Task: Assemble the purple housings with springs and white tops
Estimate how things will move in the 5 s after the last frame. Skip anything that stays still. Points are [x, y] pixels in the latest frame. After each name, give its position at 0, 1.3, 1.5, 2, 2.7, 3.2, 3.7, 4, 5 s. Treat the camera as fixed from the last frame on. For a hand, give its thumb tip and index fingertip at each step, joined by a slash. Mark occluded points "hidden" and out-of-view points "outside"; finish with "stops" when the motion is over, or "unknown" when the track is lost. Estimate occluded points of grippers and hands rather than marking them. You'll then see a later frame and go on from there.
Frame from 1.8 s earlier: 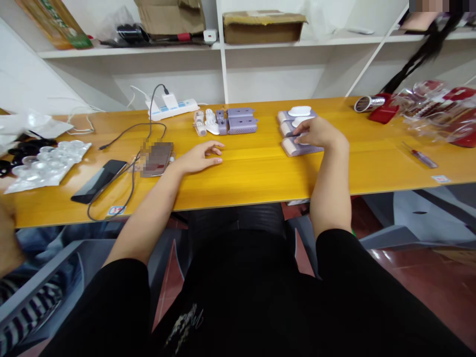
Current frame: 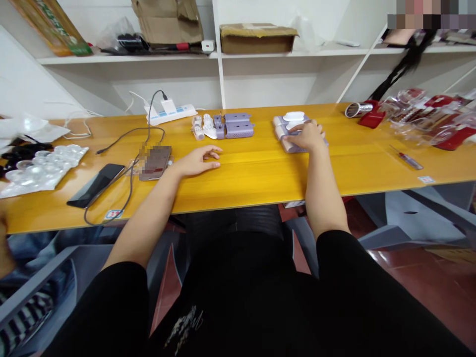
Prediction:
small white rounded insert: [199, 132] [199, 132] [199, 132] [199, 132] [199, 132] [199, 132] [199, 141] [202, 145] [206, 153]
left hand: [220, 166]/[221, 153] [221, 165]/[221, 155] [221, 164]/[222, 157] [206, 150]/[202, 135] [210, 152]/[197, 130] [209, 149]/[202, 137] [205, 148]/[199, 147] [206, 151]/[198, 150] unknown
right hand: [280, 136]/[288, 134] [235, 154]/[231, 139] [237, 155]/[231, 141] [237, 149]/[230, 134] [216, 122]/[212, 118] [235, 122]/[232, 118] [216, 122]/[213, 120] [211, 127]/[208, 124] [238, 143]/[235, 136]

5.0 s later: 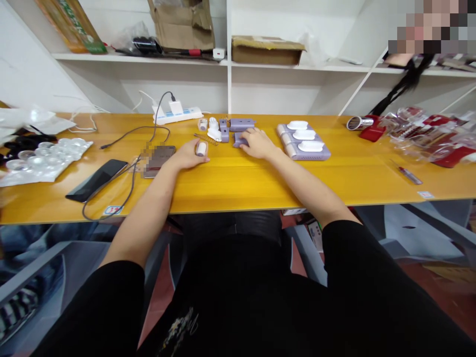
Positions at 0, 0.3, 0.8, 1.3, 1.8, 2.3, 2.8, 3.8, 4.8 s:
long purple housing shell: [246, 140] [250, 156] [248, 166] [249, 165] [250, 157] [249, 160] [252, 161] [257, 162] [253, 170]
small white rounded insert: [210, 156] [211, 159] [212, 163] [222, 168] [219, 164] [226, 152] [229, 157] [230, 160] [227, 164]
right hand: [241, 147]/[239, 141] [240, 159]/[238, 149] [238, 176]/[232, 157] [238, 176]/[232, 156] [238, 173]/[237, 145] [235, 168]/[234, 147] [233, 166]/[231, 150] [234, 165]/[231, 151] [233, 161]/[232, 156]

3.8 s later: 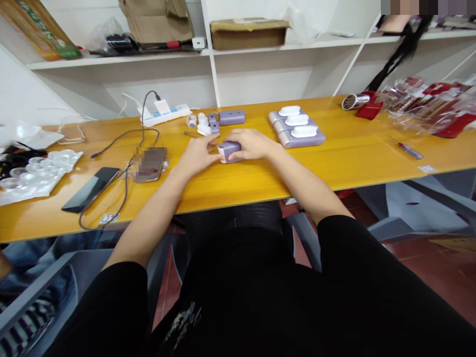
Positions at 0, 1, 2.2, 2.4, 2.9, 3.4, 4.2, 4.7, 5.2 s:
long purple housing shell: [237, 152] [237, 160] [238, 161] [238, 162] [236, 163] [229, 162] [228, 161] [224, 159] [220, 158]
small white rounded insert: [222, 154] [220, 158] [220, 158] [220, 160] [219, 162] [213, 161] [212, 160] [210, 159] [207, 158]
left hand: [230, 158]/[224, 140] [230, 176]/[228, 145] [230, 174]/[230, 146] [232, 175]/[231, 146] [234, 177]/[233, 145] [228, 175]/[228, 149] [227, 174]/[226, 151] [223, 170]/[222, 150] [221, 171]/[220, 150]
right hand: [227, 159]/[222, 145] [225, 155]/[225, 150] [223, 160]/[229, 149] [224, 161]/[228, 149] [223, 160]/[223, 144] [222, 152]/[224, 142] [224, 133]/[233, 138] [230, 135]/[225, 134] [216, 134]/[210, 129]

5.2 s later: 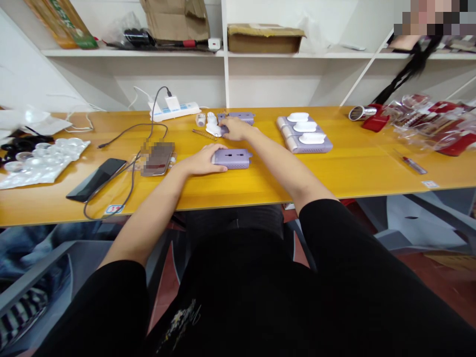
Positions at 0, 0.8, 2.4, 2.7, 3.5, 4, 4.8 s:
long purple housing shell: [234, 159] [231, 152] [233, 149] [233, 149] [233, 149] [233, 149] hidden
short purple end cap: [224, 130] [238, 139] [232, 166] [233, 165] [235, 158] [233, 155] [228, 150]
metal coil spring: [202, 134] [202, 134] [203, 133] [211, 126] [259, 120] [255, 138] [254, 141]
left hand: [227, 171]/[227, 150] [228, 162]/[225, 136] [231, 174]/[227, 166] [231, 173]/[227, 166] [233, 169]/[231, 157] [230, 167]/[226, 154] [233, 162]/[225, 145]
right hand: [224, 135]/[218, 129] [240, 133]/[238, 131] [209, 141]/[207, 136] [206, 134]/[207, 132] [240, 139]/[241, 129] [236, 159]/[237, 147] [233, 155]/[237, 146]

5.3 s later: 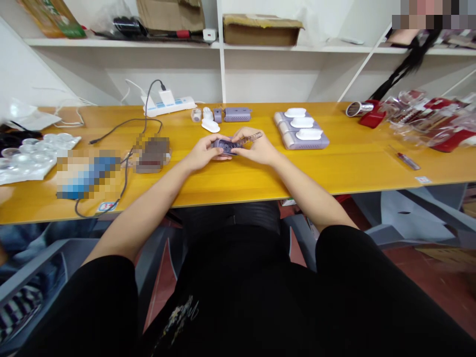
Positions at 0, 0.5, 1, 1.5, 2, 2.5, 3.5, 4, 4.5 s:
metal coil spring: [246, 140] [242, 144] [240, 145] [238, 148] [236, 146] [234, 149] [232, 148] [233, 146] [238, 111]
right hand: [228, 152]/[232, 144] [227, 154]/[230, 149] [226, 155]/[229, 149] [225, 158]/[227, 151] [225, 155]/[226, 147] [224, 156]/[225, 150] [225, 154]/[224, 148] [225, 153]/[225, 146] [228, 153]/[226, 132]

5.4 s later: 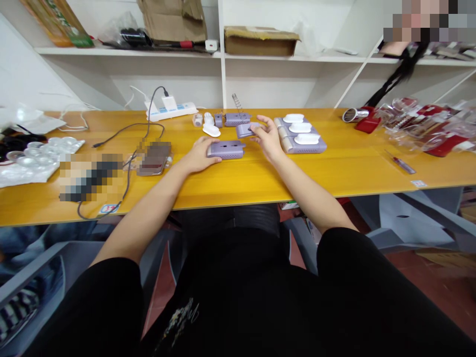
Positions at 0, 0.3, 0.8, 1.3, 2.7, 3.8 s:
long purple housing shell: [227, 150] [219, 149] [215, 148] [214, 148] [221, 151] [222, 150]
short purple end cap: [246, 130] [252, 131] [252, 146] [253, 145] [245, 150] [246, 151]
metal coil spring: [238, 105] [243, 113] [239, 139] [238, 140] hidden hidden
left hand: [221, 161]/[219, 142] [212, 160]/[213, 141] [212, 158]/[208, 141] [210, 157]/[207, 139] [217, 160]/[216, 141] [218, 159]/[220, 142]
right hand: [250, 123]/[253, 118] [254, 123]/[259, 122] [257, 138]/[254, 133] [248, 156]/[254, 135] [244, 161]/[237, 141] [240, 161]/[236, 146]

